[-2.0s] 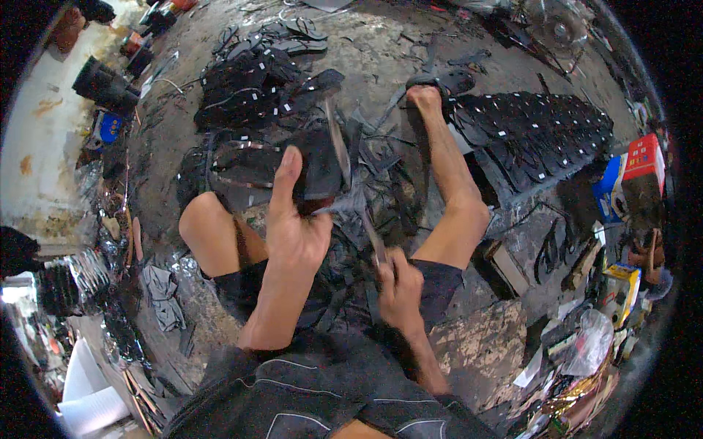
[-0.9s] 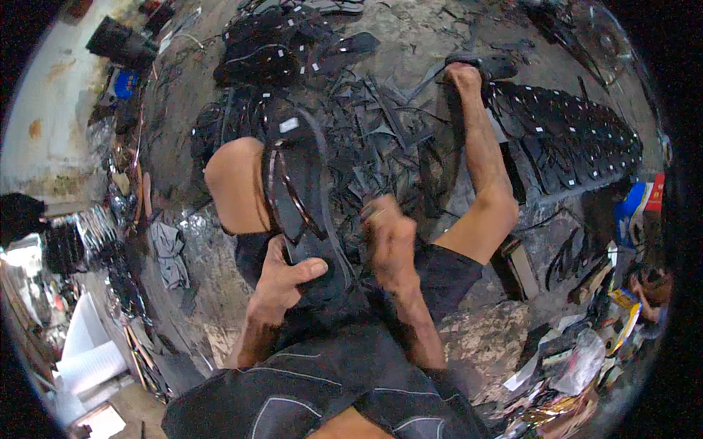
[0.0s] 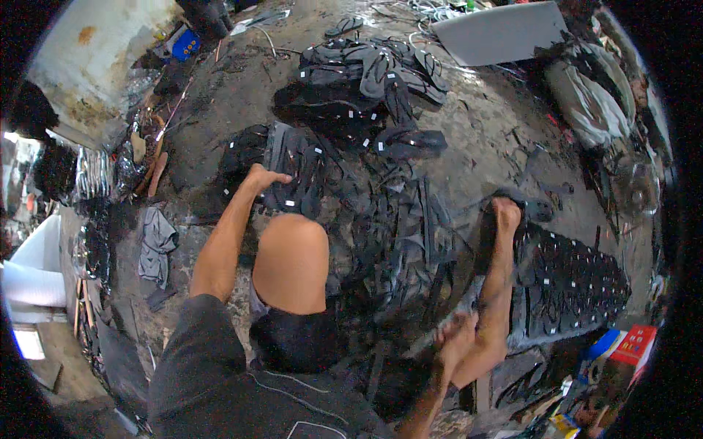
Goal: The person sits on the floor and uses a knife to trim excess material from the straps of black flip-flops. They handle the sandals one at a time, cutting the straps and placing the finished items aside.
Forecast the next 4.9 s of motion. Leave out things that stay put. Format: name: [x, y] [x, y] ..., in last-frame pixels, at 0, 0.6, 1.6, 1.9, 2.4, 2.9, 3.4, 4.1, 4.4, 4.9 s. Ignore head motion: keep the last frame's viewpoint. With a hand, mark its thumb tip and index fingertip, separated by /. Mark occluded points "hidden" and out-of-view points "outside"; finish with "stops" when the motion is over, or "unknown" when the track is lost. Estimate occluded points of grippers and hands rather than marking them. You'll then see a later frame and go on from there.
long-bladed knife: [467, 307] [516, 218] [396, 302] [397, 273] [386, 261] [479, 222] [467, 307] [369, 287] [385, 276] [519, 235]
black flip-flop: [282, 165] [416, 217] [382, 247] [386, 248] [386, 247] [380, 273] [334, 368] [334, 351] [327, 336] [423, 213]
black flip-flop: [309, 170] [460, 265] [427, 260] [426, 258] [429, 253] [471, 317] stops
left hand: [287, 176]/[265, 158] [398, 275]/[394, 239] [392, 264]/[391, 273] [396, 266]/[392, 274] [392, 260]/[387, 269] [360, 343]/[350, 320] [368, 325]/[369, 297] [358, 327]/[343, 277] [341, 296]/[343, 263] [442, 246]/[439, 204]
right hand: [468, 314]/[453, 313] [428, 294]/[451, 270] [388, 339]/[390, 348] [397, 307]/[400, 314] [394, 277]/[385, 275] [448, 249]/[427, 253] [419, 370]/[435, 351] [414, 332]/[420, 310] [426, 311]/[419, 274] [471, 312]/[483, 281]

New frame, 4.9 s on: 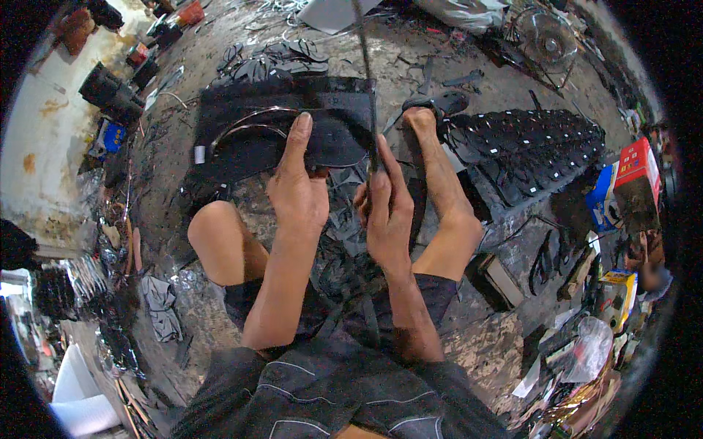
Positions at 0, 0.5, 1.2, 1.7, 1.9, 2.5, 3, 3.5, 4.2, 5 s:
long-bladed knife: [371, 104] [350, 215] [325, 247] [323, 89] [360, 156] [351, 323] [284, 223] [416, 193] [322, 236] [528, 254]
black flip-flop: [280, 132] [309, 208] [297, 227] [304, 241] [315, 231] [298, 302] [306, 281] [270, 200] [291, 233] hidden
left hand: [305, 143]/[298, 124] [309, 210]/[317, 202] [296, 234]/[291, 229] [295, 267]/[294, 260] [321, 259]/[307, 237] [276, 250]/[284, 243] [304, 246]/[304, 240] [289, 212]/[293, 200] [317, 275]/[308, 256] [408, 239]/[391, 211]
right hand: [377, 183]/[378, 158] [382, 267]/[391, 269] [355, 300]/[361, 295] [335, 119]/[341, 122] [340, 192]/[343, 186] [386, 368]/[388, 362] [324, 226]/[322, 216] [412, 228]/[398, 228] [368, 279]/[373, 276] [486, 275]/[484, 281]

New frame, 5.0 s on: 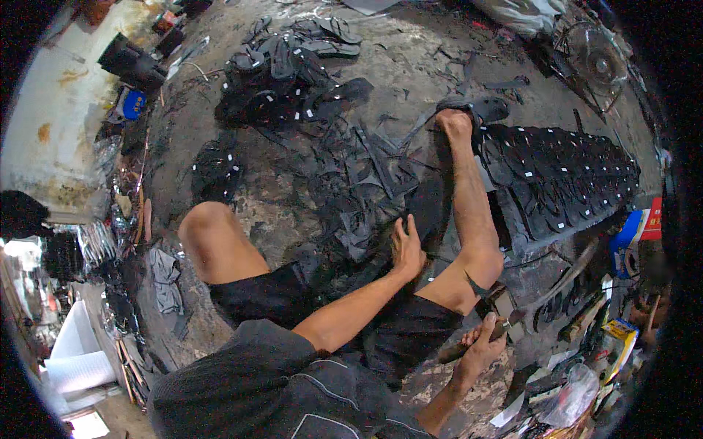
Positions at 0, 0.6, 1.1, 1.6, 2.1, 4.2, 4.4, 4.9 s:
long-bladed knife: [540, 299] [406, 280] [321, 251] [366, 180] [370, 309] [313, 260] [317, 268] [329, 147]
black flip-flop: [423, 214] [305, 238] [295, 234] [297, 223] [254, 336] [270, 262] [274, 269] [311, 257]
left hand: [421, 247]/[406, 216] [320, 259]/[310, 231] [292, 249]/[296, 240] [284, 252]/[285, 241] [260, 252]/[271, 243] [277, 273]/[283, 261] [283, 286]/[286, 270] [305, 281]/[299, 260]
right hand: [492, 311]/[488, 316] [401, 311]/[392, 305] [348, 308]/[359, 303] [342, 241]/[343, 238] [374, 336]/[366, 328] [352, 319]/[354, 303] [352, 319]/[358, 310] [323, 184]/[329, 193]

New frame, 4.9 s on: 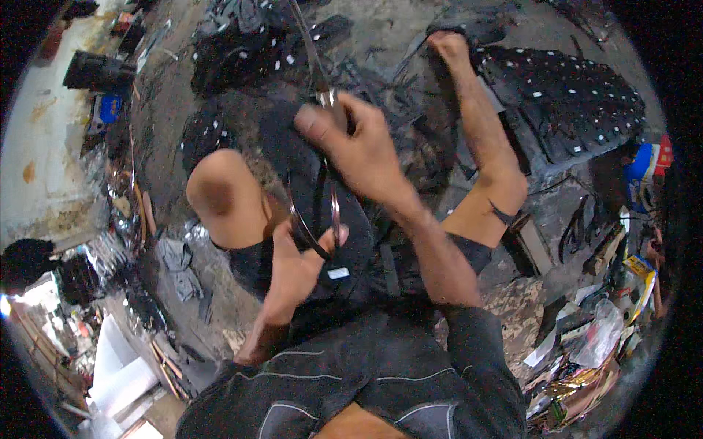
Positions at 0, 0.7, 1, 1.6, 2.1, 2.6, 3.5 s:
long-bladed knife: [317, 71] [358, 246] [294, 203] [344, 49] [363, 167] [406, 120] [390, 217]
black flip-flop: [316, 198] [302, 286] [302, 275] [274, 152] [285, 172] [314, 207] [283, 170]
left hand: [314, 229]/[304, 207] [287, 225]/[296, 215] [312, 229]/[308, 206] [316, 172]/[322, 130] [301, 181]/[308, 162] [344, 261]/[321, 213] [264, 165]/[279, 141]
right hand: [317, 111]/[326, 123] [393, 295]/[400, 291] [367, 216]/[361, 186] [400, 157]/[394, 110] [399, 241]/[407, 231] [395, 142]/[386, 149] [416, 288]/[415, 283]

